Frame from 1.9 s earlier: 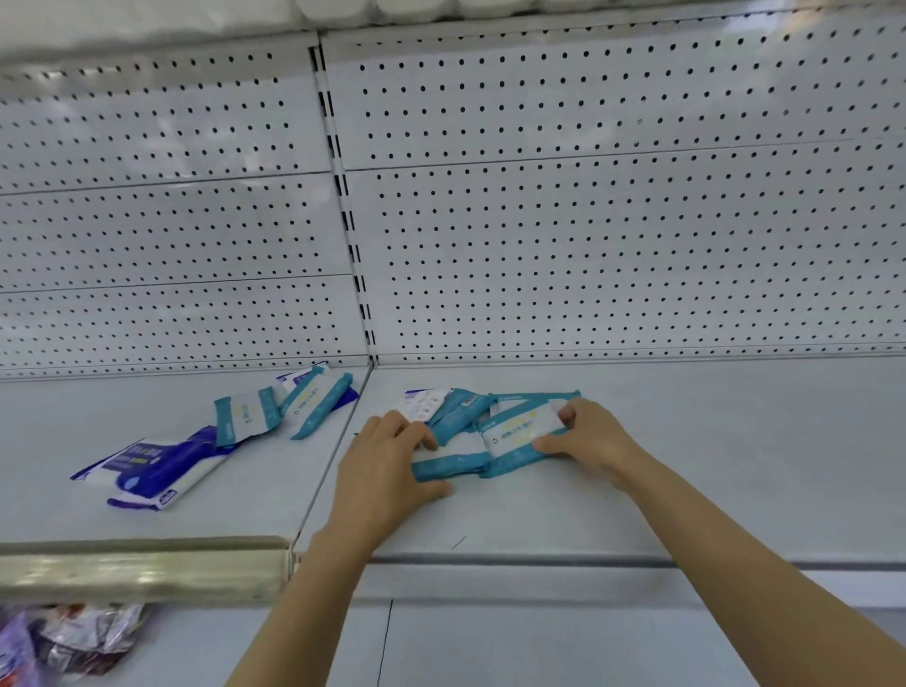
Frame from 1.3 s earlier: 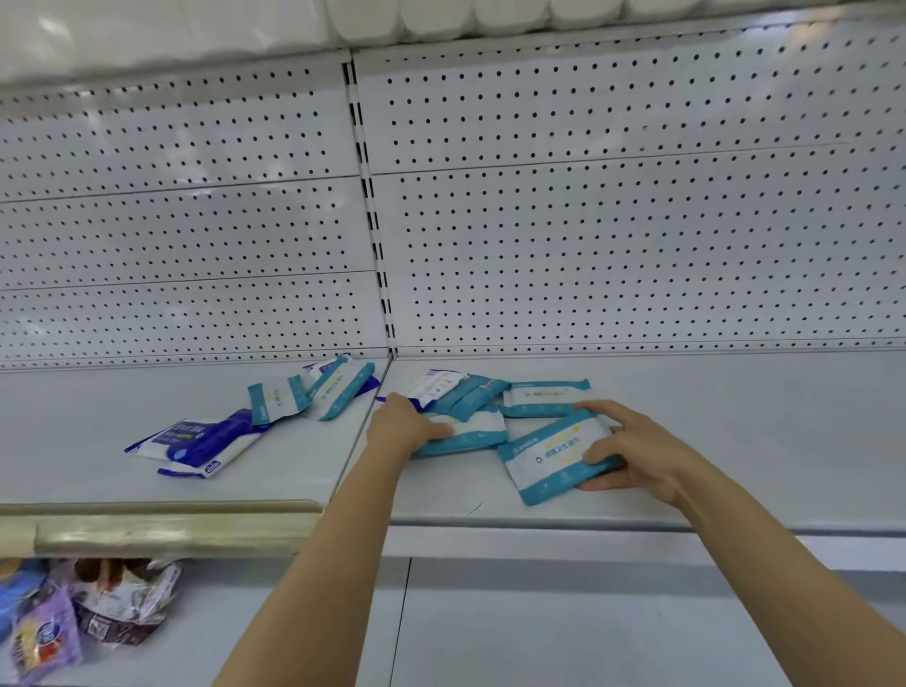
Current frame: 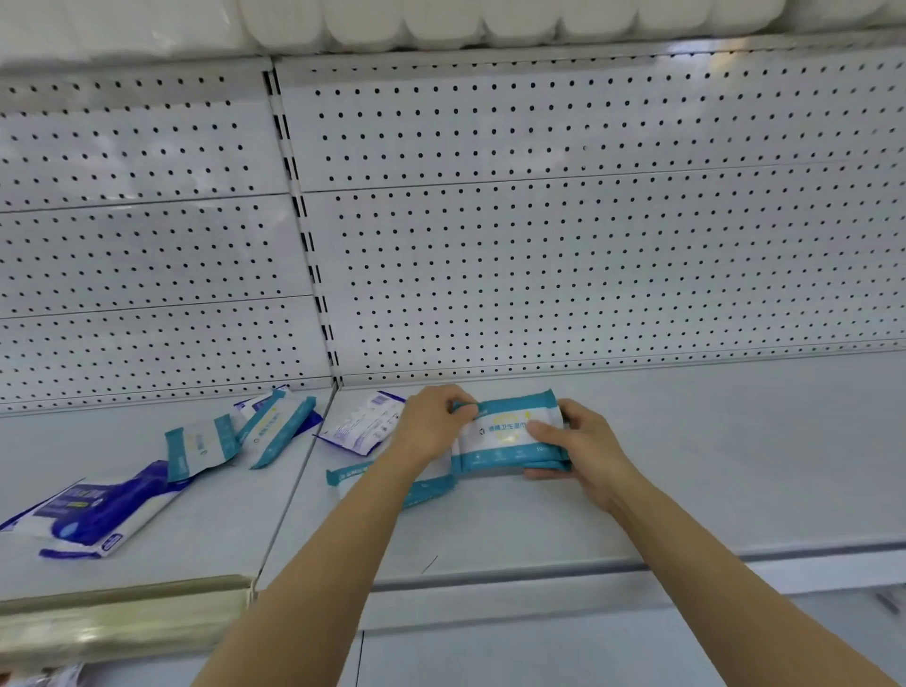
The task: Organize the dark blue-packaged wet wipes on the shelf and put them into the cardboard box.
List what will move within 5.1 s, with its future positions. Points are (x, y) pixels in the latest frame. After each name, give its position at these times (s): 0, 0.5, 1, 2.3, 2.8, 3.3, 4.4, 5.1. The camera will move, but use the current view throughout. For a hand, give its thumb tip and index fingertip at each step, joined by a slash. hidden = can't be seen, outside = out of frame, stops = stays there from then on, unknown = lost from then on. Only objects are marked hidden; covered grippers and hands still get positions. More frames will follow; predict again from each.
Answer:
teal wet wipe packs (first bunch): (510, 433) (491, 418) (500, 422) (816, 549) outside hidden outside outside
teal wet wipe packs (second bunch): (403, 482) (401, 485) (406, 456) (643, 534) outside outside outside outside
left hand: (472, 403)/(475, 408) (398, 479)/(336, 473) (405, 459)/(378, 432) (610, 547)/(581, 467) outside outside outside outside
right hand: (526, 427)/(530, 418) (497, 409)/(527, 404) (508, 418)/(525, 391) (821, 563)/(840, 487) outside unknown

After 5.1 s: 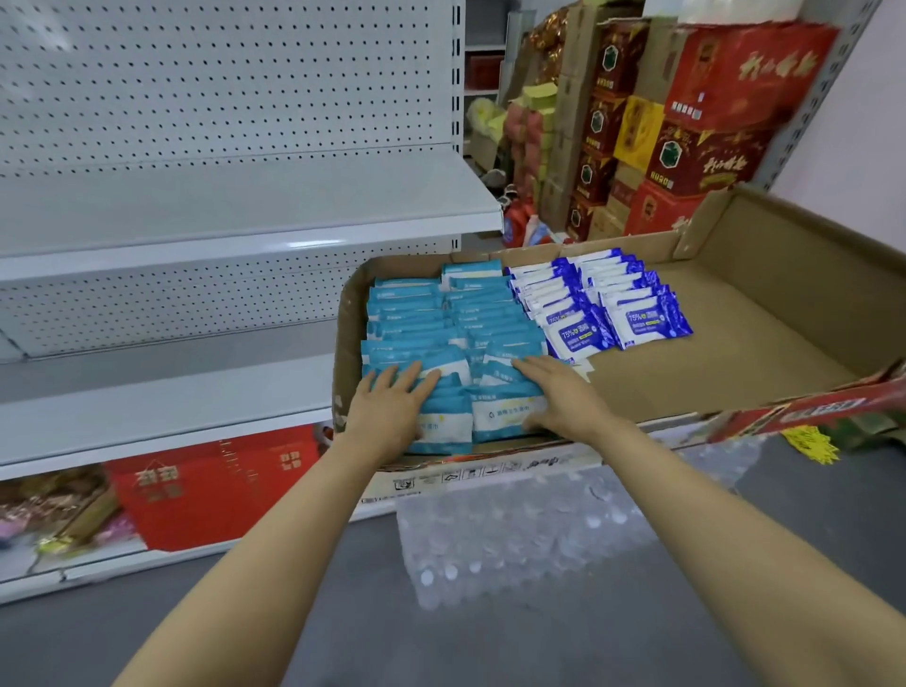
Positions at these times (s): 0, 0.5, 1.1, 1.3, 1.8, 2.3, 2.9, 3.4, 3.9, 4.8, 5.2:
teal wet wipe packs (second bunch): (436, 421) (419, 429) (333, 447) (333, 447) hidden hidden hidden hidden hidden hidden hidden
left hand: (422, 418)/(437, 360) (407, 423)/(404, 365) (221, 397)/(219, 349) (95, 406)/(93, 356) outside outside outside outside outside outside outside
right hand: (520, 429)/(517, 359) (508, 412)/(509, 355) (320, 376)/(329, 345) (200, 388)/(219, 363) outside outside outside outside outside outside outside

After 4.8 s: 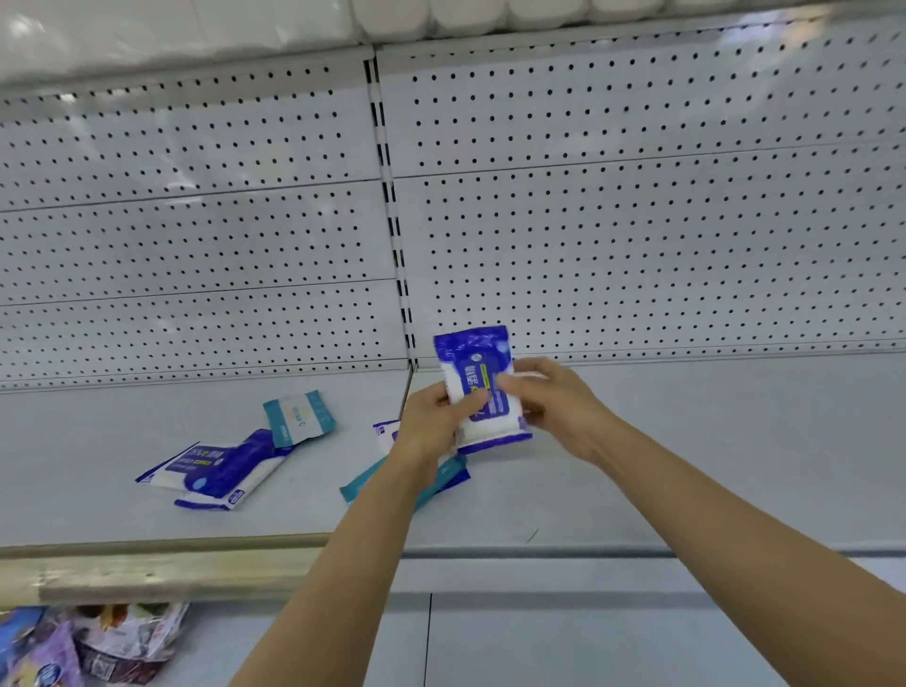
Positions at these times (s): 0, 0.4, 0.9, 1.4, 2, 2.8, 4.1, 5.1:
dark blue alcohol wipes pack: (481, 387) (515, 403) (552, 401) (517, 375) (520, 418) (518, 417) (550, 416) (530, 416)
dark blue alcohol wipes pack: (394, 433) (419, 427) (447, 363) (498, 381) (519, 420) (514, 418) (546, 418) (522, 416)
pair of dark blue alcohol wipes packs: (217, 470) (217, 470) (217, 470) (217, 470) (217, 470) (217, 470) (217, 470) (255, 452)
teal wet wipe pack: (411, 479) (411, 479) (411, 479) (411, 479) (431, 475) (462, 492) stops
teal wet wipe pack: (299, 418) (299, 418) (299, 418) (299, 418) (299, 418) (353, 430) (464, 472) (456, 482)
left hand: (489, 396)/(484, 390) (415, 424)/(375, 440) (431, 374)/(421, 373) (473, 383)/(459, 378) (447, 472)/(420, 448) (360, 439)/(334, 428) (462, 477)/(459, 452) (222, 424)/(198, 433)
right hand: (497, 380)/(503, 372) (513, 421)/(512, 406) (557, 414)/(561, 398) (540, 424)/(522, 395) (518, 427)/(528, 407) (516, 423)/(528, 403) (545, 416)/(563, 402) (526, 421)/(541, 404)

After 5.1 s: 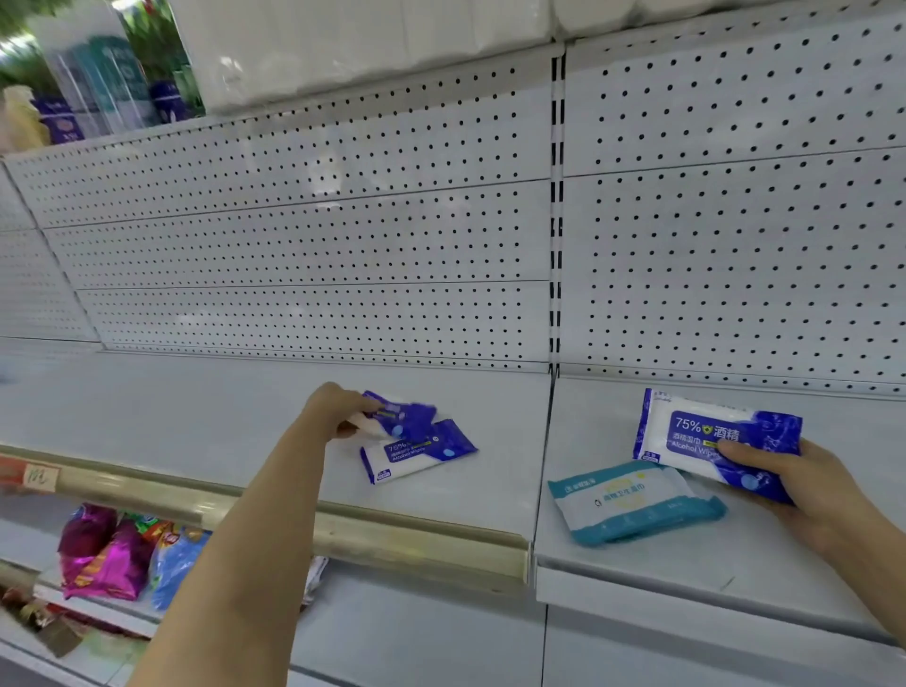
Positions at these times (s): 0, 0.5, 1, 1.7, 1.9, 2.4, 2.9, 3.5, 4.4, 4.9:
dark blue alcohol wipes pack: (716, 443) (723, 444) (736, 444) outside outside hidden hidden hidden hidden hidden
dark blue alcohol wipes pack: (716, 443) (723, 444) (736, 444) outside outside hidden hidden hidden hidden hidden
pair of dark blue alcohol wipes packs: (411, 436) (420, 446) (458, 428) (774, 470) outside hidden hidden hidden hidden hidden
left hand: (382, 406)/(362, 411) (408, 442)/(371, 443) (445, 431)/(421, 428) (719, 449)/(684, 425) (839, 498)/(792, 460) outside unknown
right hand: (719, 449)/(726, 431) (723, 445)/(731, 428) (731, 448)/(742, 429) outside outside unknown

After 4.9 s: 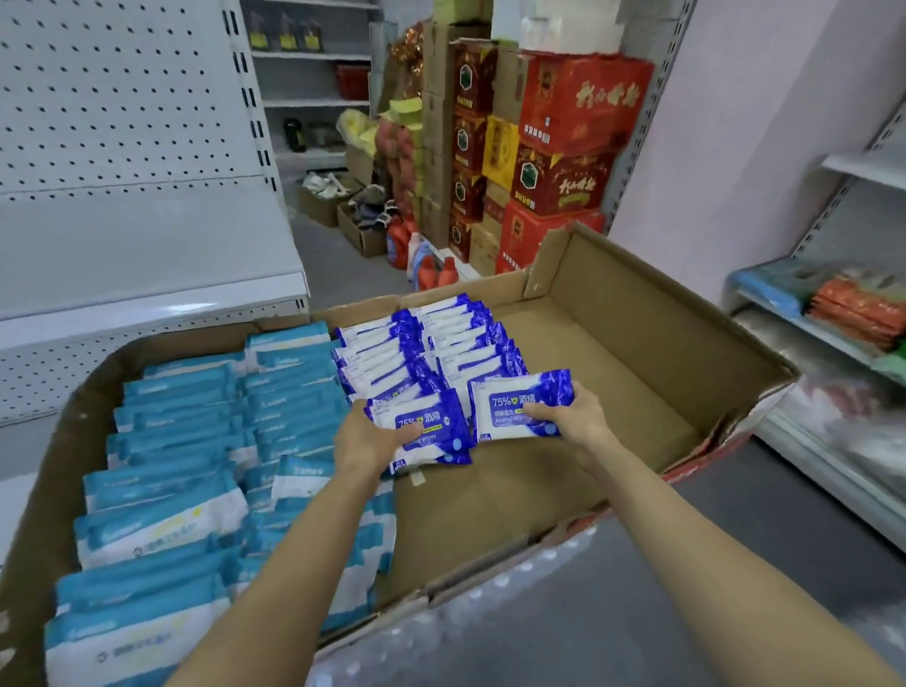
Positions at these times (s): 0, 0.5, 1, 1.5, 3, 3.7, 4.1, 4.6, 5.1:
dark blue alcohol wipes pack: (521, 405) (504, 414) (491, 398) (514, 410) stops
dark blue alcohol wipes pack: (521, 405) (504, 414) (491, 398) (514, 410) stops
pair of dark blue alcohol wipes packs: (420, 429) (442, 430) (426, 417) (424, 436) stops
left hand: (431, 425)/(387, 405) (462, 449)/(423, 389) (429, 432)/(410, 375) (396, 450)/(370, 401) outside outside outside outside outside
right hand: (521, 409)/(540, 394) (513, 410)/(522, 345) (488, 417)/(485, 361) (441, 413)/(440, 377) outside outside outside outside outside

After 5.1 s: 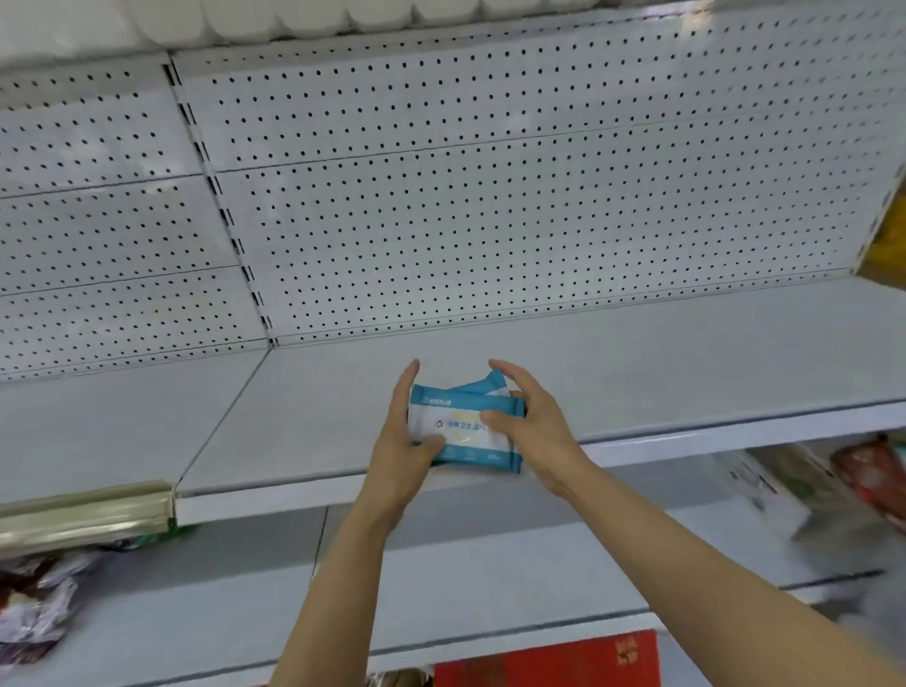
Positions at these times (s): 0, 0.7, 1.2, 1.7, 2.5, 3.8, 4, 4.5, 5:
teal wet wipe pack: (469, 416) outside outside outside outside outside outside outside outside
teal wet wipe pack: (466, 426) outside outside outside outside outside outside outside outside
left hand: (437, 441)/(424, 364) outside outside outside outside outside outside outside outside
right hand: (484, 416)/(487, 365) outside outside outside outside outside outside outside outside

